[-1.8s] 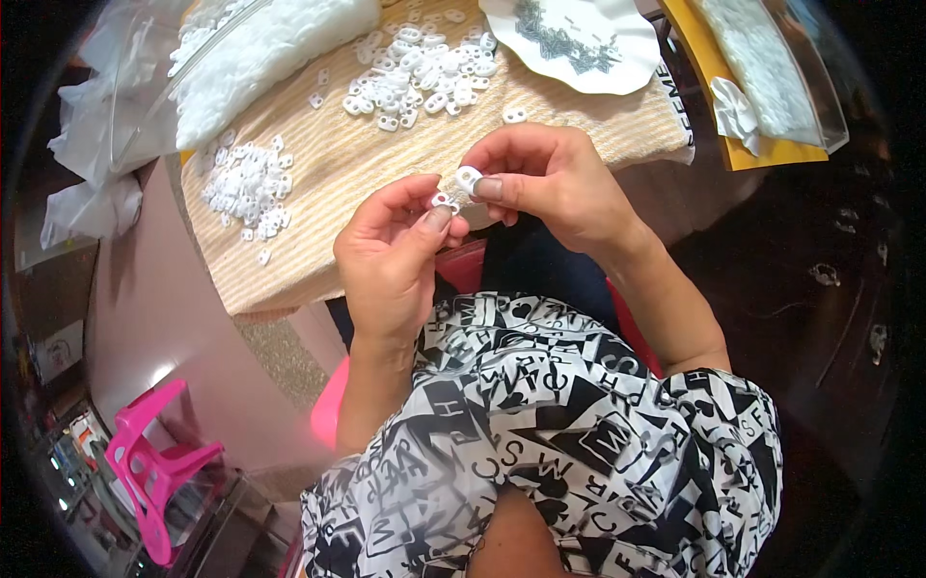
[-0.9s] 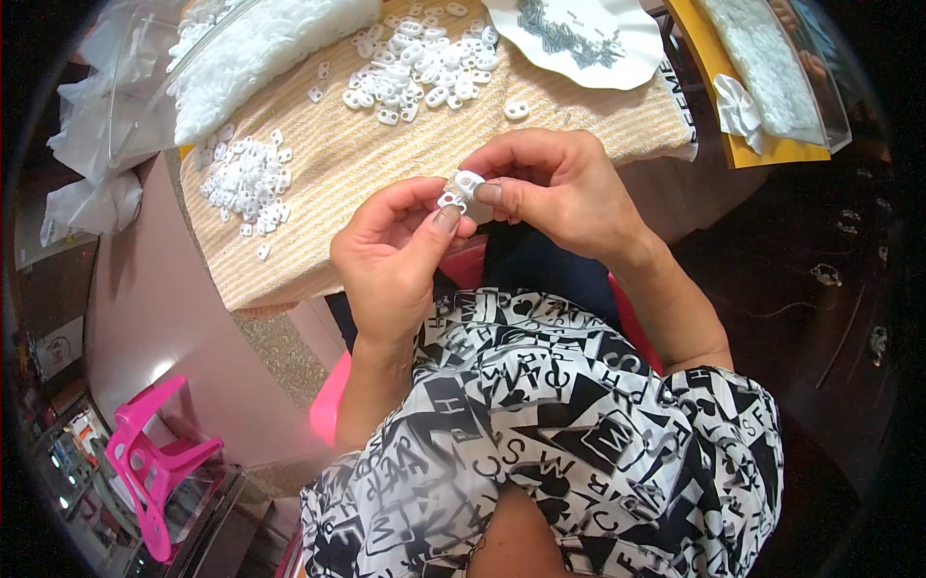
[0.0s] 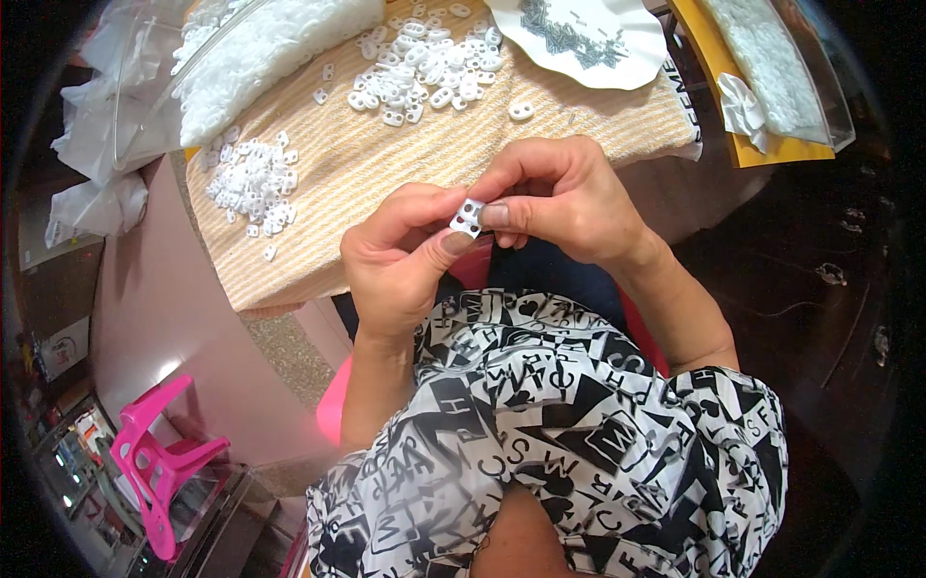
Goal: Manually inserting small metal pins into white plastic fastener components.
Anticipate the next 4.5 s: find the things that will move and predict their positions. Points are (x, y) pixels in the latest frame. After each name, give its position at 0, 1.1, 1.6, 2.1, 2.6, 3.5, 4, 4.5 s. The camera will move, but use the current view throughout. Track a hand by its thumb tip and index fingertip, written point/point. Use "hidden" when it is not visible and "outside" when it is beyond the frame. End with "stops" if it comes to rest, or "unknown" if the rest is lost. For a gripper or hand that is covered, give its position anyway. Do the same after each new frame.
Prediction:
white plastic fastener housing: (472, 212) (471, 202) (450, 193) hidden hidden hidden hidden hidden
white plastic fastener insert: (464, 225) (467, 214) (447, 206) hidden hidden hidden hidden hidden
white plastic fastener insert: hidden hidden hidden hidden hidden (420, 162) (452, 192) (463, 193)
small metal pin: hidden hidden hidden hidden hidden hidden (458, 156) (464, 177)
left hand: (470, 237)/(461, 195) (467, 230)/(459, 188) (442, 213)/(442, 176) (385, 179)/(379, 161) (395, 128)/(388, 113) (415, 165)/(411, 149) (441, 204)/(438, 176) (454, 203)/(451, 180)
right hand: (484, 214)/(478, 202) (490, 204)/(474, 191) (470, 196)/(454, 183) outside (604, 32)/(592, 11) (599, 0)/(596, 1) (482, 140)/(468, 147) (483, 160)/(468, 173)

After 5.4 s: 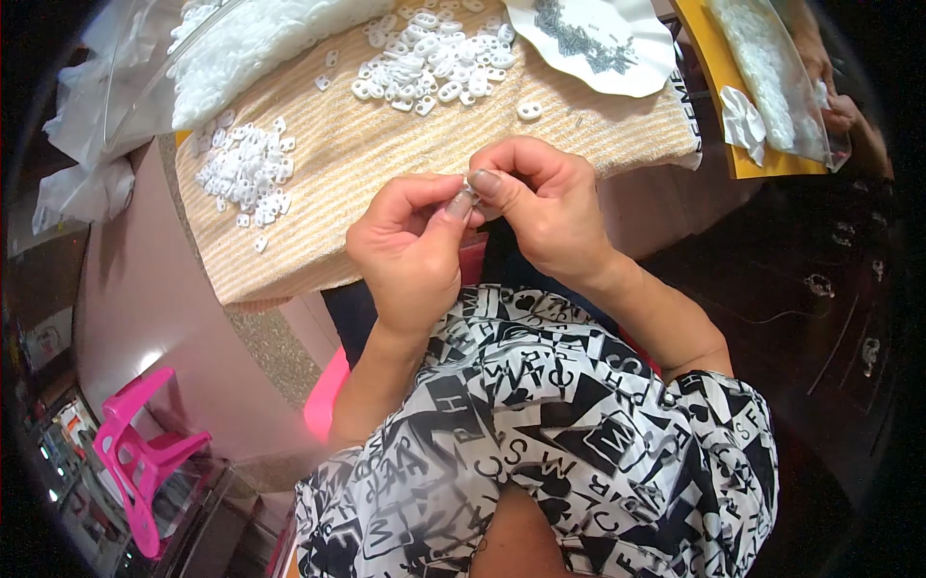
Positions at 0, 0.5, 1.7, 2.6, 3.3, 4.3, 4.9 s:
white plastic fastener insert: (469, 192) (435, 173) (414, 173) (463, 196) (461, 198) (464, 203) (466, 228)
small metal pin: (469, 185) (442, 166) (420, 165) hidden hidden hidden hidden
white plastic fastener housing: hidden hidden (476, 137) (477, 187) (480, 173) (473, 187) (469, 213)
left hand: (464, 196)/(457, 182) (431, 178)/(426, 157) (409, 181)/(404, 160) (453, 205)/(451, 177) (451, 205)/(449, 180) (459, 215)/(452, 180) (464, 242)/(460, 190)
right hand: (477, 177)/(472, 186) (505, 120)/(483, 115) (478, 136)/(482, 127) (489, 192)/(472, 184) (497, 175)/(478, 161) (491, 189)/(468, 169) (490, 220)/(480, 207)

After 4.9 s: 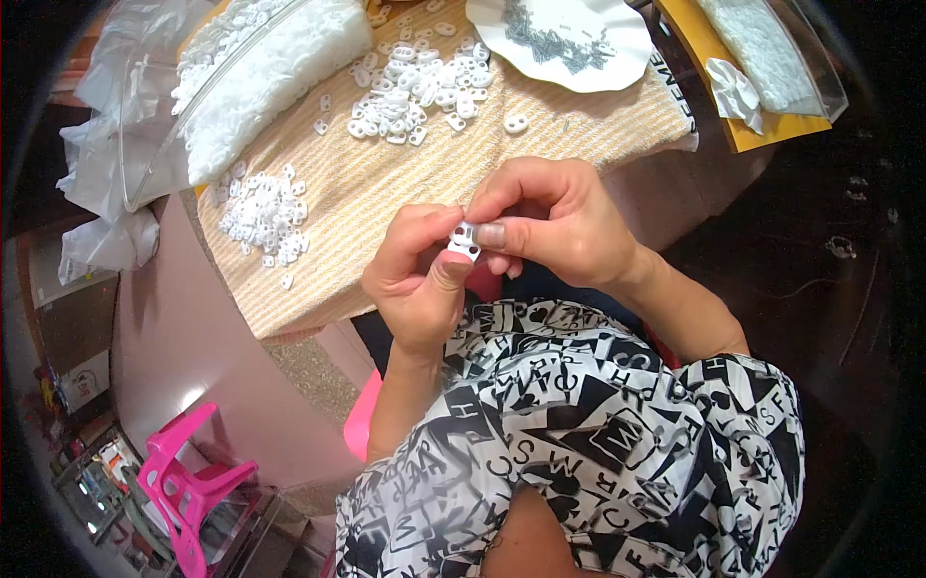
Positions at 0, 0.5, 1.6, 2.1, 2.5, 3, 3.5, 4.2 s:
white plastic fastener insert: (463, 249) (465, 254) (463, 229) hidden hidden hidden hidden hidden
white plastic fastener housing: (464, 234) (467, 242) (464, 216) (472, 71) hidden hidden hidden hidden
white plastic fastener insert: hidden hidden hidden hidden hidden hidden (404, 147) (427, 211)
left hand: (462, 262)/(454, 214) (475, 274)/(453, 220) (462, 259)/(447, 198) (429, 225)/(413, 187) (416, 195)/(403, 177) (421, 145)/(414, 141) (405, 159)/(404, 151) (427, 226)/(408, 198)
right hand: (484, 238)/(474, 227) (484, 243)/(477, 236) (485, 221)/(471, 210) (485, 72)/(477, 58) outside (597, 31)/(593, 19) (565, 23)/(563, 18) (468, 175)/(459, 172)

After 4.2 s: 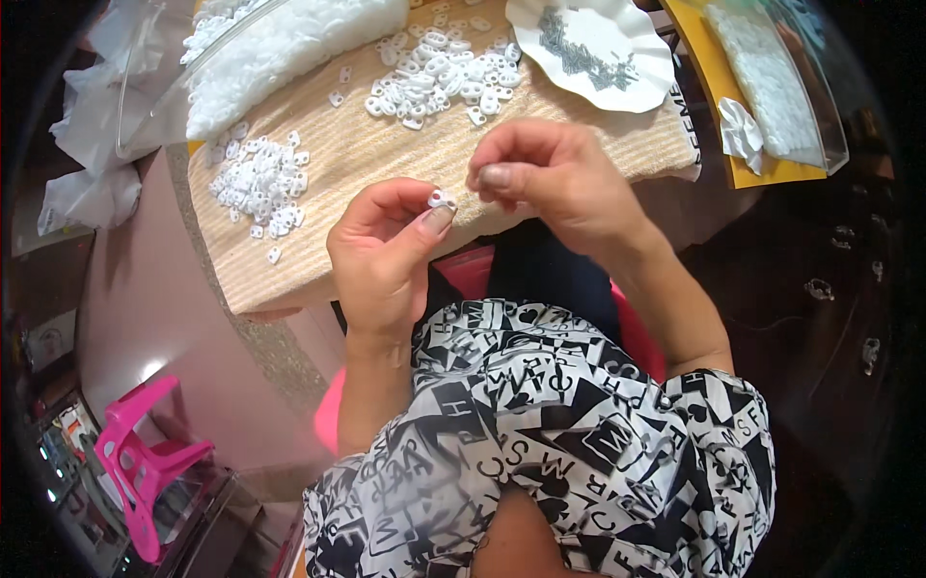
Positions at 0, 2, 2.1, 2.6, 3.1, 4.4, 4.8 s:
white plastic fastener insert: (441, 201) (457, 203) (461, 206) (464, 205) (406, 186) (437, 202) (444, 201)
small metal pin: (470, 181) (468, 194) (470, 199) (465, 200) (409, 177) hidden hidden
white plastic fastener housing: hidden hidden hidden hidden hidden (454, 169) (463, 202)
left hand: (440, 216)/(425, 185) (454, 210)/(448, 189) (457, 214)/(452, 192) (457, 215)/(454, 200) (405, 198)/(395, 175) (430, 212)/(425, 183) (439, 215)/(433, 187)
right hand: (492, 171)/(481, 167) (485, 195)/(473, 191) (484, 198)/(476, 197) (479, 203)/(476, 200) (500, 99)/(491, 89) (463, 166)/(443, 154) (472, 203)/(466, 202)

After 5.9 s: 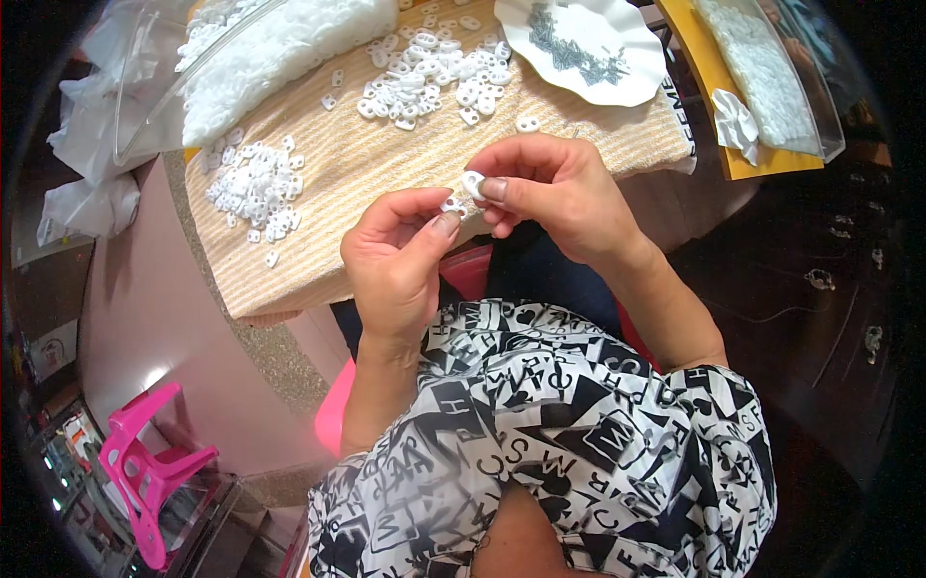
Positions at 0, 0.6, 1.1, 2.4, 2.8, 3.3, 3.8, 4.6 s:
white plastic fastener insert: (453, 207) (457, 208) (460, 210) (471, 259) (469, 254) (462, 230) hidden hidden
white plastic fastener housing: (473, 184) (473, 189) (468, 197) (474, 249) (471, 244) (465, 216) (450, 168) hidden
left hand: (450, 222)/(441, 193) (452, 222)/(443, 194) (453, 224)/(445, 195) (480, 267)/(470, 231) (481, 264)/(469, 235) (441, 246)/(450, 191) (413, 212)/(425, 172) (438, 155)/(436, 132)
right hand: (491, 184)/(472, 171) (490, 194)/(472, 177) (481, 204)/(467, 183) (486, 251)/(488, 240) (482, 247)/(486, 240) (486, 214)/(474, 209) (471, 159)/(463, 146) (606, 59)/(596, 37)

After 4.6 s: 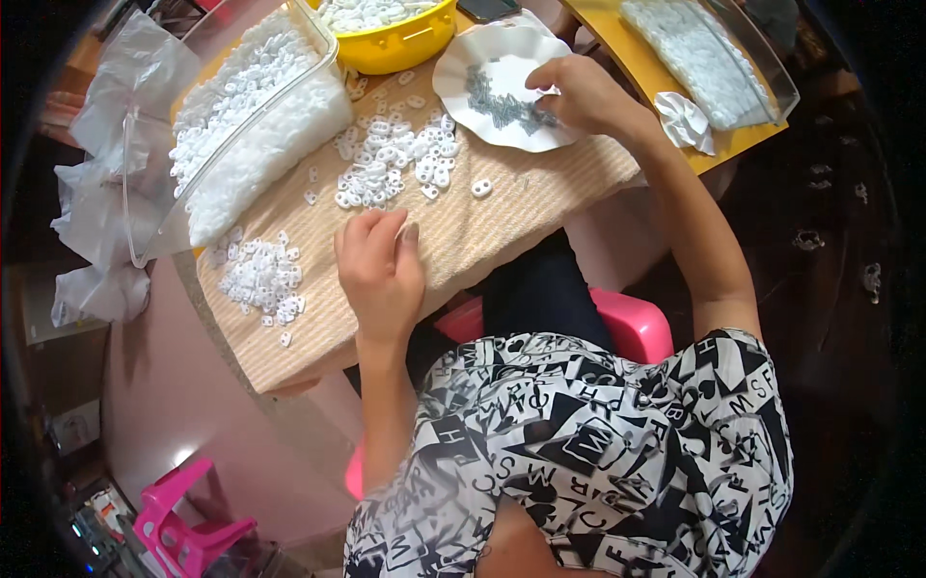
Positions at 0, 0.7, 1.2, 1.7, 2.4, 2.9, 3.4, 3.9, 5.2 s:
white plastic fastener insert: hidden (408, 196) (391, 229) hidden hidden hidden hidden hidden hidden
white plastic fastener insert: hidden hidden hidden hidden (398, 220) (386, 249) (383, 261) (379, 258) (395, 255)
left hand: (409, 233)/(402, 214) (402, 206)/(403, 193) (391, 241)/(388, 224) (430, 195)/(423, 193) (399, 226)/(393, 218) (383, 251)/(377, 248) (381, 261)/(373, 257) (374, 265)/(370, 259) (393, 268)/(388, 248)
right hand: (543, 101)/(530, 83) (532, 94)/(527, 89) (531, 81)/(530, 76) (527, 115)/(522, 113) (540, 75)/(540, 72) (545, 72)/(531, 66) (530, 89)/(529, 87) (564, 73)/(550, 66) (431, 219)/(427, 224)

